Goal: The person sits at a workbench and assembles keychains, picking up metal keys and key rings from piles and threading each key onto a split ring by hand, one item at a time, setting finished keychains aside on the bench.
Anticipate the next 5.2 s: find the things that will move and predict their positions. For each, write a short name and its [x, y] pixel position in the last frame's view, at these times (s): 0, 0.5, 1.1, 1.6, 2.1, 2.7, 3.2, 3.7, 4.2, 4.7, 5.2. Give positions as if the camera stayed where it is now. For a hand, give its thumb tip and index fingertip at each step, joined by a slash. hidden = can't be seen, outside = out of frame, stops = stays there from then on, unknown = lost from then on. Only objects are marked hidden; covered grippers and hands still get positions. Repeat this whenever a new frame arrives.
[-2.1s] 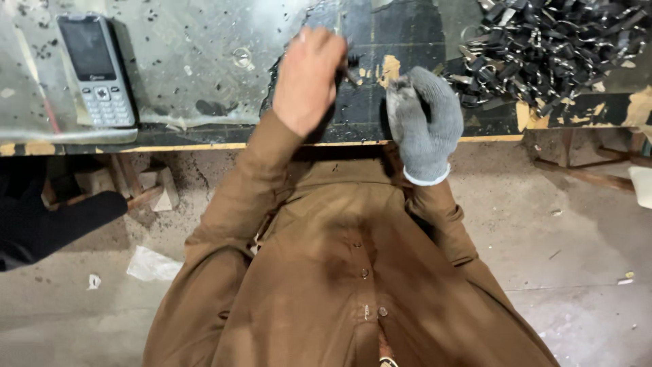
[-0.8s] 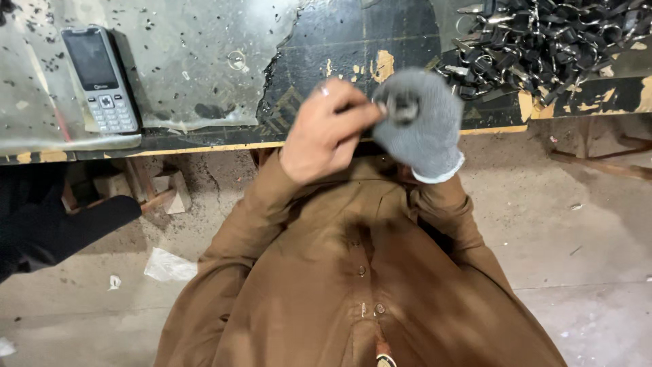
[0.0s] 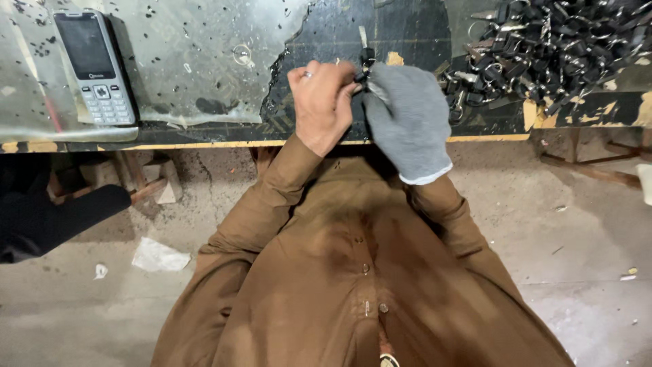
small cutter with tape-wrapped handle: [377, 91] [360, 91] [411, 103] [385, 100] [381, 89] [376, 88] [393, 106] [410, 124] [405, 125] [401, 117] [433, 113]
black-headed keys on a ring: [365, 65] [367, 47] [374, 114] [371, 62] [368, 63] [359, 38] [362, 61] [326, 17] hidden hidden hidden
black-headed keys on a ring: hidden hidden hidden hidden hidden hidden hidden hidden hidden [351, 121] [310, 98]
left hand: [350, 86]/[354, 73] [342, 79]/[353, 60] [362, 124]/[368, 107] [355, 81]/[358, 67] [349, 81]/[355, 66] [337, 65]/[346, 41] [340, 89]/[337, 55] [334, 42]/outside [426, 11]/outside [332, 122]/[343, 106] [309, 106]/[314, 89]
right hand: [370, 95]/[372, 71] [362, 84]/[367, 66] [387, 96]/[410, 61] [376, 105]/[388, 76] [370, 91]/[373, 68] [372, 98]/[376, 70] [352, 99]/[352, 75] [387, 124]/[423, 89] [377, 137]/[412, 98] [378, 111]/[394, 89] [395, 105]/[422, 71]

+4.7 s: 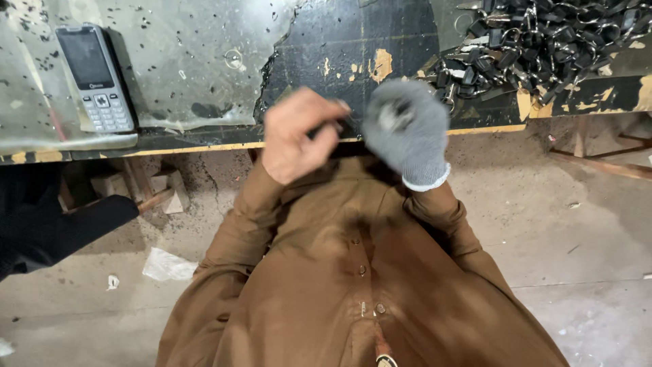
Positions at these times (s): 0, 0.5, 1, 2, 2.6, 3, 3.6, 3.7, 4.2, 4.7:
small cutter with tape-wrapped handle: [395, 115] [425, 108] [411, 94] [368, 90] [351, 88] [407, 115] [381, 100] [372, 92] [374, 89] [370, 93]
black-headed keys on a ring: [344, 120] [303, 100] [358, 45] [352, 64] [348, 54] [365, 132] [366, 67] [365, 65] [361, 62] [357, 48]
left hand: [326, 123]/[336, 106] [302, 108]/[306, 91] [351, 73]/[354, 51] [339, 85]/[343, 76] [327, 82]/[341, 58] [375, 146]/[367, 127] [343, 88]/[348, 79] [342, 90]/[348, 80] [344, 79]/[349, 71] [341, 74]/[346, 64]
right hand: [372, 110]/[386, 87] [387, 102]/[411, 67] [384, 87]/[416, 46] [359, 98]/[368, 70] [352, 90]/[358, 71] [375, 124]/[408, 73] [372, 103]/[384, 74] [364, 98]/[371, 71] [363, 91]/[372, 69] [354, 78]/[360, 68]

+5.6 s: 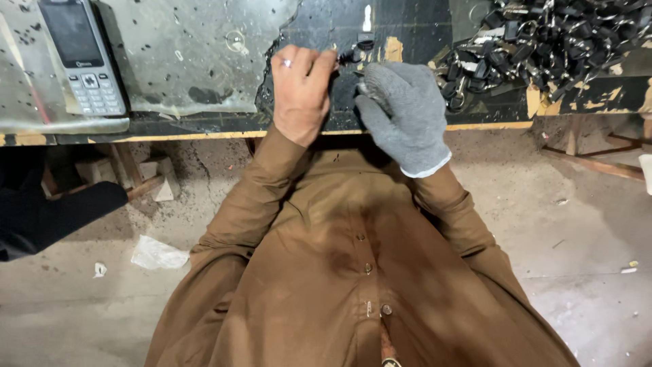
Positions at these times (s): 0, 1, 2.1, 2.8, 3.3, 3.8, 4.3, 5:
small cutter with tape-wrapped handle: [369, 90] [400, 138] [410, 77] [373, 80] [373, 87] [372, 94] [363, 83] [347, 84]
black-headed keys on a ring: hidden hidden [379, 40] [363, 52] [367, 43] [361, 40] [362, 48] [344, 50]
left hand: [329, 68]/[334, 45] [387, 55]/[427, 17] [362, 66]/[374, 45] [344, 75]/[352, 62] [349, 76]/[351, 65] [338, 66]/[325, 16] [334, 76]/[339, 54] [335, 102]/[330, 65]
right hand: [360, 99]/[366, 74] [380, 155]/[408, 98] [385, 72]/[417, 33] [366, 83]/[367, 58] [360, 75]/[366, 67] [371, 97]/[374, 70] [360, 93]/[362, 71] [348, 88]/[344, 62]

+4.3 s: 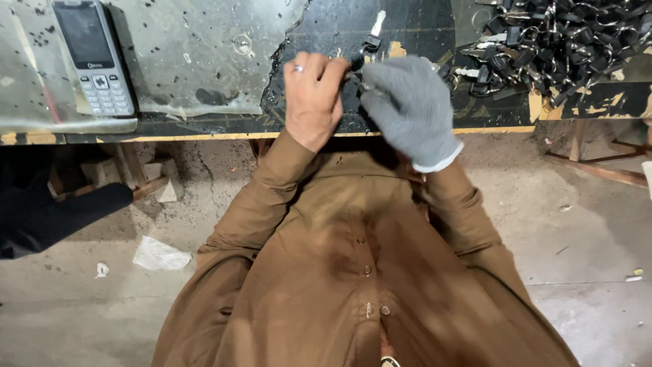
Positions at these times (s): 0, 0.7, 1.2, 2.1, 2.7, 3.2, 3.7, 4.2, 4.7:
small cutter with tape-wrapped handle: [367, 87] [351, 87] [425, 144] [394, 94] [390, 85] [368, 78] [414, 119] [393, 97] [390, 80]
black-headed keys on a ring: [366, 52] [348, 54] hidden hidden hidden hidden hidden hidden hidden
black-headed keys on a ring: [443, 71] [443, 71] [443, 71] [378, 53] [377, 55] [378, 45] [373, 134] [379, 52] [378, 55]
left hand: [338, 79]/[344, 58] [338, 105]/[335, 69] [397, 34]/outside [363, 72]/[368, 57] [356, 80]/[360, 59] [350, 77]/[365, 52] [378, 143]/[374, 129] [364, 74]/[368, 61] [359, 75]/[358, 56]
right hand: [364, 97]/[366, 75] [352, 91]/[348, 66] [399, 164]/[425, 108] [394, 104]/[413, 63] [381, 86]/[385, 60] [369, 77]/[376, 57] [384, 128]/[413, 82] [389, 98]/[397, 78] [375, 84]/[383, 68]

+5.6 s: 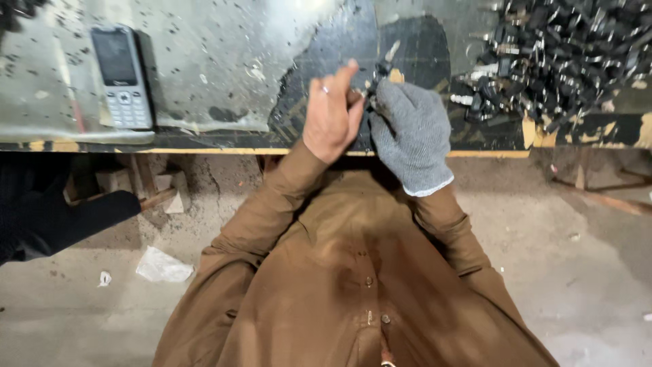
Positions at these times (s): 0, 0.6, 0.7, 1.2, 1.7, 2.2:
small cutter with tape-wrapped handle: [377, 106] [360, 103] [361, 102] [363, 97] [363, 104] [409, 138]
black-headed keys on a ring: [377, 80] [367, 77] [377, 75] [372, 78] [366, 79] [371, 155]
left hand: [357, 97]/[349, 61] [347, 94]/[350, 66] [355, 100]/[357, 68] [355, 106]/[357, 70] [351, 114]/[351, 80] [374, 165]/[368, 152]
right hand: [377, 116]/[380, 87] [366, 121]/[366, 95] [363, 115]/[362, 88] [367, 110]/[366, 87] [369, 115]/[366, 91] [382, 147]/[404, 105]

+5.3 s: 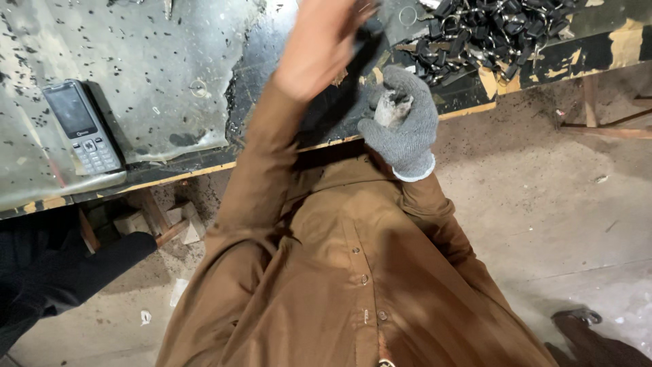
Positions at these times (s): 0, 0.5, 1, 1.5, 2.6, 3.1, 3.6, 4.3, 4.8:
small cutter with tape-wrapped handle: [391, 109] [346, 135] [360, 137] [350, 105] hidden [356, 101] [389, 109] [333, 91] [345, 89]
black-headed keys on a ring: [367, 12] [314, 144] [262, 112] [334, 68] [330, 62] [314, 69] [353, 144] [325, 71] [326, 68]
left hand: [339, 30]/outside [319, 142]/[310, 137] [279, 134]/[279, 120] [323, 86]/[319, 68] [316, 97]/[320, 82] [306, 88]/[311, 67] [356, 152]/[351, 143] [316, 96]/[319, 84] [323, 89]/[323, 78]
right hand: [363, 119]/[391, 73] [327, 150]/[327, 112] [336, 153]/[338, 116] [350, 108]/[355, 76] [327, 96]/[326, 76] [347, 109]/[354, 73] [361, 125]/[377, 77] [335, 101]/[332, 71] [334, 93]/[337, 75]

